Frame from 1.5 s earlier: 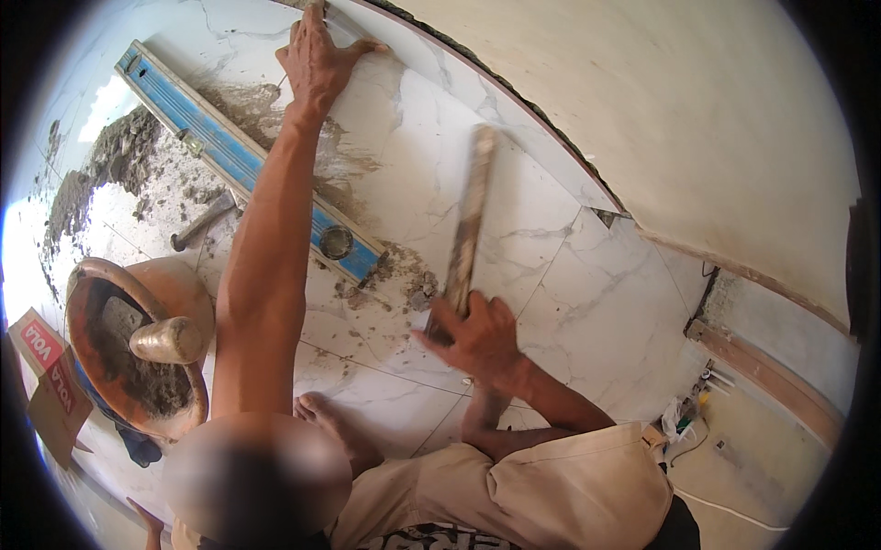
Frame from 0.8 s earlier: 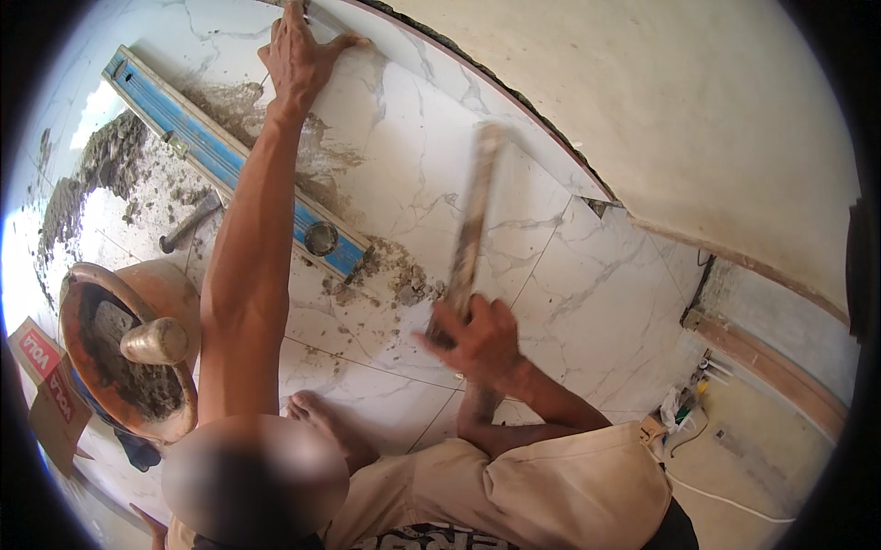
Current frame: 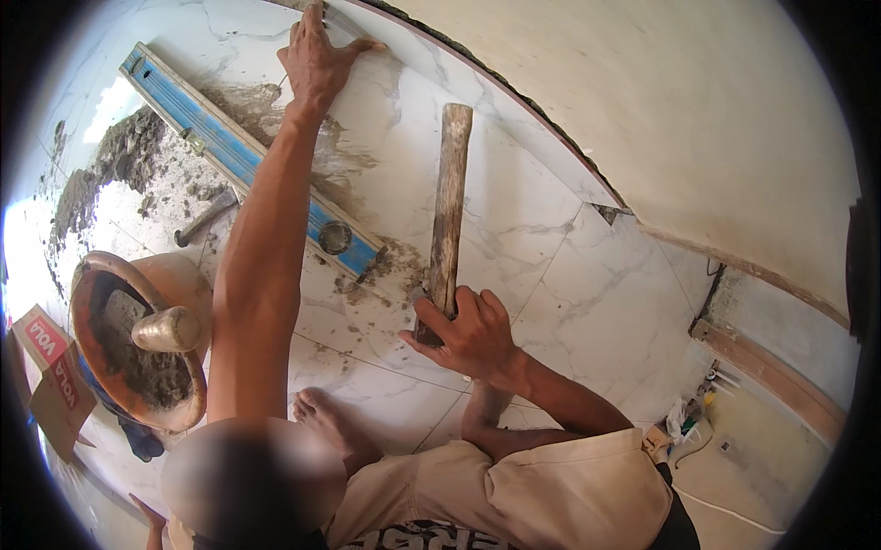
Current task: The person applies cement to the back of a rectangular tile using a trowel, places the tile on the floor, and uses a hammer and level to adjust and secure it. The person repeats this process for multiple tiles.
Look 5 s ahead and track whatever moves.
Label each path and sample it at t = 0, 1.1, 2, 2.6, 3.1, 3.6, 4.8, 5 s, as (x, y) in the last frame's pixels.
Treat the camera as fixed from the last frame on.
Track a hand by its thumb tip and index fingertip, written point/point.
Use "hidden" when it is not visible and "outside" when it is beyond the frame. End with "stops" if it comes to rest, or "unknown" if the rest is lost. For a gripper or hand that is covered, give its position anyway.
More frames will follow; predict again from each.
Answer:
hammer with wooden handle: (446, 224) (499, 262) (503, 255) (510, 245) (432, 196) (352, 204) (373, 192) (379, 186)
left hand: (376, 42)/(327, 11) (383, 51)/(316, 6) (383, 50)/(317, 6) (491, 109)/(405, 49) (561, 155)/(478, 91) (567, 154)/(483, 90) stops
right hand: (409, 334)/(424, 310) (451, 350)/(471, 329) (451, 340)/(471, 318) (456, 341)/(477, 316) (402, 328)/(416, 264) (321, 322)/(341, 273) (327, 291)/(354, 249) (328, 285)/(353, 243)

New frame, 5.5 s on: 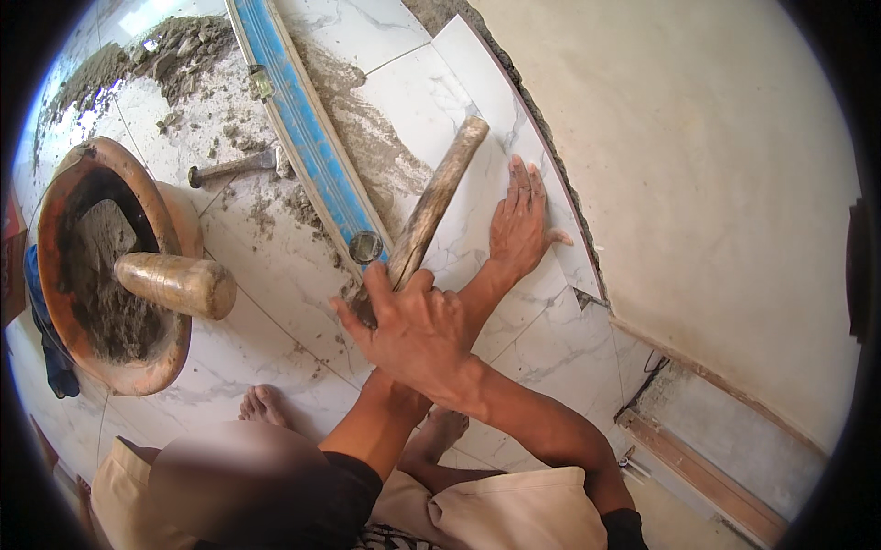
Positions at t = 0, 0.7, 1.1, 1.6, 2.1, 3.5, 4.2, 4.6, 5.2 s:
hammer with wooden handle: (425, 220) (433, 212) (436, 216) (503, 311) (478, 312) (459, 279) (476, 274) (494, 304) (499, 308)
left hand: (570, 241)/(526, 166) (570, 241)/(525, 165) (568, 240)/(524, 165) (530, 205)/(514, 149) (527, 170)/(503, 101) (502, 136)/(499, 100) (505, 137)/(488, 97) (531, 195)/(485, 101) (532, 196)/(480, 99)
right hand: (345, 296)/(384, 271) (348, 291)/(387, 263) (353, 295)/(390, 261) (438, 428)/(466, 385) (416, 389)/(445, 369) (393, 360)/(421, 332) (400, 350)/(430, 322) (420, 378)/(447, 351) (423, 378)/(454, 357)

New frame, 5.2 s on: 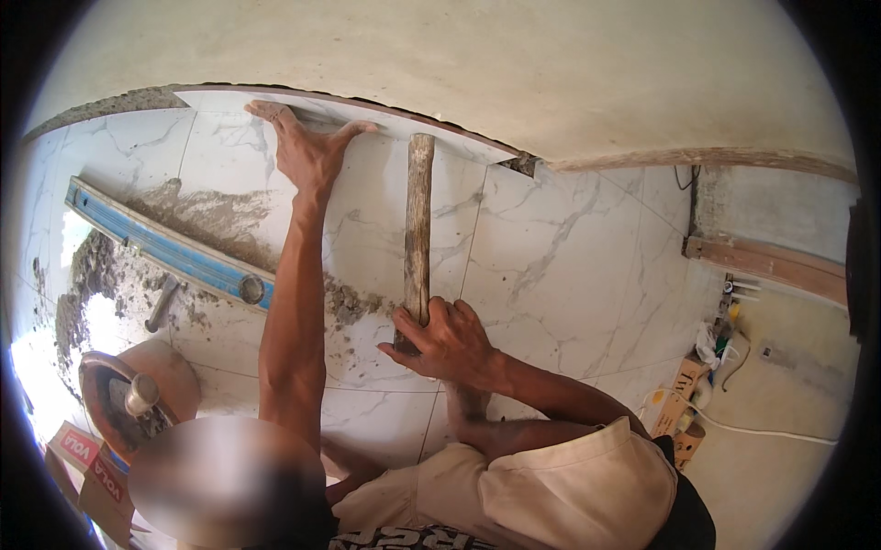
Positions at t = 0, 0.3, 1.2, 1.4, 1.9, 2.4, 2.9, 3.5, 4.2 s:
hammer with wooden handle: (417, 243) (411, 243) (410, 246) (447, 248) (465, 247) (480, 238) (489, 250) (496, 243) (483, 249)
left hand: (374, 125)/(263, 105) (373, 127)/(265, 105) (377, 125)/(265, 100) (352, 120)/(259, 104) (329, 124)/(233, 114) (327, 125)/(227, 114) (334, 123)/(229, 115) (267, 129)/(240, 131) (150, 216)/(137, 248)
right hand: (388, 352)/(402, 318) (384, 350)/(397, 314) (398, 355)/(407, 319) (443, 354)/(454, 324) (482, 328)/(490, 310) (504, 310)/(504, 268) (518, 314)/(514, 278) (517, 302)/(517, 273) (507, 297)/(512, 269)

